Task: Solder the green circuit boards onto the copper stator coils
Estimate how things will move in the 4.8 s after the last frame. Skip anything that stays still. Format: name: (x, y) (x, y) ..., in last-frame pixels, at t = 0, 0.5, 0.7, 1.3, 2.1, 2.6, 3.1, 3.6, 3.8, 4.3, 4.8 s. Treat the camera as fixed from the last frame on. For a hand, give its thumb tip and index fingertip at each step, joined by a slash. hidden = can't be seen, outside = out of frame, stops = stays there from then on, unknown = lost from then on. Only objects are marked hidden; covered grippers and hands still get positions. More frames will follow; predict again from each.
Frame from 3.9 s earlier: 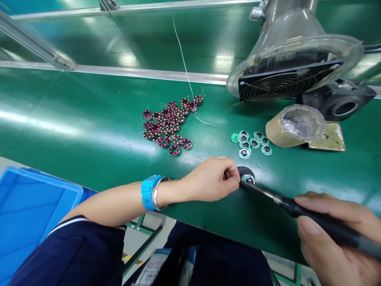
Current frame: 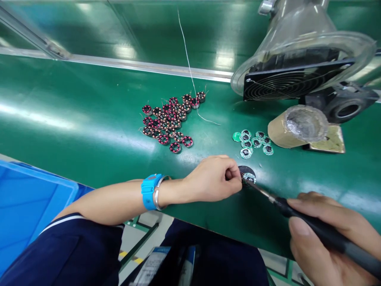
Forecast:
soldering iron: (316, 227) (321, 230) (324, 230) (299, 208) (290, 207) (279, 208) (284, 202) (282, 202) (283, 201) (243, 199) (292, 200)
green circuit board on stator coil: (249, 179) (249, 179) (249, 180) (257, 182) (252, 180) (244, 181) (248, 183) (232, 202) (232, 202) (223, 179) (212, 175)
left hand: (235, 182)/(236, 185) (235, 181)/(236, 185) (235, 181)/(236, 185) (245, 184)/(246, 176) (245, 182)/(241, 176) (243, 186)/(246, 180) (248, 193)/(240, 190) (208, 186)/(214, 163) (179, 157)/(182, 136) (184, 162)/(191, 153) (218, 157)/(228, 149)
right hand: (294, 215)/(293, 208) (306, 222)/(301, 217) (301, 217)/(302, 205) (260, 187)/(263, 174) (254, 188)/(256, 174) (251, 188)/(249, 174) (262, 188)/(261, 171) (262, 188)/(261, 170) (255, 194)/(259, 176) (223, 186)/(223, 175) (269, 180)/(263, 171)

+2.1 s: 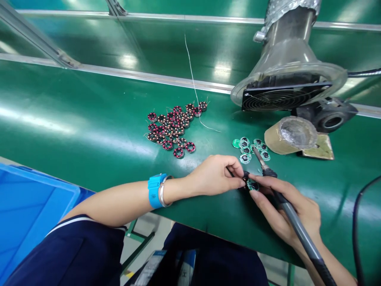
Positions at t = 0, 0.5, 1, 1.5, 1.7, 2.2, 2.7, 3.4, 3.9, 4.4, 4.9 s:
soldering iron: (287, 208) (277, 209) (281, 204) (280, 203) (280, 203) (244, 201) (289, 202) (285, 199) (286, 205) (284, 207) (272, 202)
green circuit board on stator coil: (251, 184) (245, 184) (247, 186) (234, 205) (234, 205) (225, 183) (192, 165) stops
red and copper stator coil: hidden hidden hidden hidden hidden hidden (224, 160) (236, 168) (239, 173) (251, 188) (250, 183)
red and copper stator coil: hidden hidden hidden hidden hidden (195, 162) hidden hidden hidden (206, 153) (206, 153)
silver-sided stator coil: hidden hidden hidden hidden hidden hidden hidden (231, 155) (229, 145) (227, 134) (227, 134)
left hand: (245, 185)/(241, 180) (243, 189)/(246, 184) (248, 196)/(241, 193) (210, 190)/(216, 167) (182, 161)/(186, 142) (187, 167)/(194, 158) (220, 162)/(228, 155) (215, 170)/(224, 165) (242, 178)/(238, 168) (249, 189)/(252, 182) (226, 175)/(223, 175)
right hand: (253, 191)/(255, 178) (251, 191)/(249, 178) (261, 192)/(259, 175) (260, 191)/(260, 173) (255, 196)/(258, 180) (224, 190)/(224, 178) (268, 184)/(261, 175) (261, 182)/(261, 174) (262, 188)/(266, 179) (263, 193)/(266, 182) (251, 190)/(252, 178)

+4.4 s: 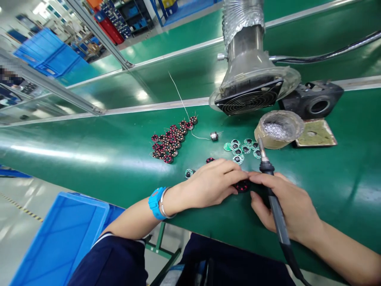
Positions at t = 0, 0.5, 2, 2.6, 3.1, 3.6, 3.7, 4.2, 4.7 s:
soldering iron: (274, 203) (265, 199) (291, 193) (265, 202) (269, 200) (267, 202) (267, 201) (272, 209) (306, 214)
red and copper stator coil: (242, 187) (241, 183) (239, 184) (234, 185) (238, 186) stops
round green circuit board: (238, 159) (238, 159) (244, 159) (235, 182) (239, 182) stops
left hand: (241, 189)/(245, 181) (217, 178)/(216, 178) (231, 160)/(242, 162) (224, 182)/(234, 169) (234, 187)/(237, 172) (233, 186)/(234, 186) (233, 186)/(233, 186) (231, 182)/(233, 183) (229, 182)/(232, 185)
right hand: (256, 191)/(252, 179) (246, 189)/(241, 177) (255, 181)/(265, 171) (244, 189)/(236, 180) (245, 189)/(237, 176) (247, 188)/(236, 178) (248, 187)/(236, 178) (251, 193)/(240, 189) (302, 223)/(282, 200)

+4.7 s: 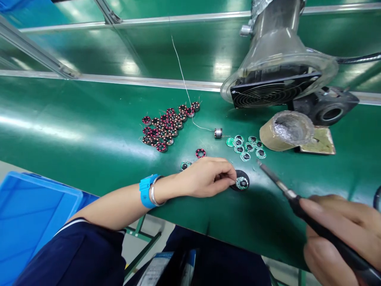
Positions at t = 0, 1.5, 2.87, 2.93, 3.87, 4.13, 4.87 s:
soldering iron: (318, 226) (318, 231) (293, 217) (301, 216) (303, 223) (306, 223) (303, 220)
right hand: (308, 232)/(296, 209) (283, 229)/(283, 214) (265, 196)/(263, 181) (276, 202)/(281, 182) (289, 218)/(277, 209) (296, 220)/(288, 209) (290, 214)/(281, 210)

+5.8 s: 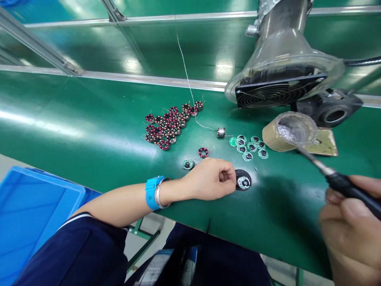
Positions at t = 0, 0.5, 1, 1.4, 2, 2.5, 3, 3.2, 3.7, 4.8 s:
soldering iron: (310, 218) (316, 218) (313, 217) (311, 216) (313, 217) (312, 217) (349, 180) (338, 208) (275, 200) (274, 197)
left hand: (230, 185)/(232, 187) (230, 185)/(233, 187) (231, 184)/(233, 186) (231, 184)/(233, 187) (231, 184)/(233, 187) (230, 184)/(231, 187) (230, 191)/(236, 181) (248, 201)/(242, 177) (234, 186)/(238, 176) (229, 184)/(233, 185)

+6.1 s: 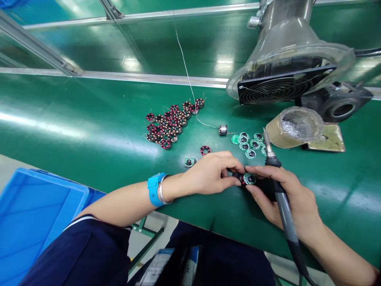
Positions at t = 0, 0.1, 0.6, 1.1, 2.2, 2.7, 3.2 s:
soldering iron: (282, 197) (282, 198) (286, 200) (285, 199) (333, 215) (289, 237) (287, 236)
right hand: (251, 186)/(256, 168) (252, 186)/(256, 168) (253, 186)/(257, 171) (253, 186)/(258, 171) (293, 197)/(307, 169) (283, 233)/(272, 222) (276, 231)/(268, 218)

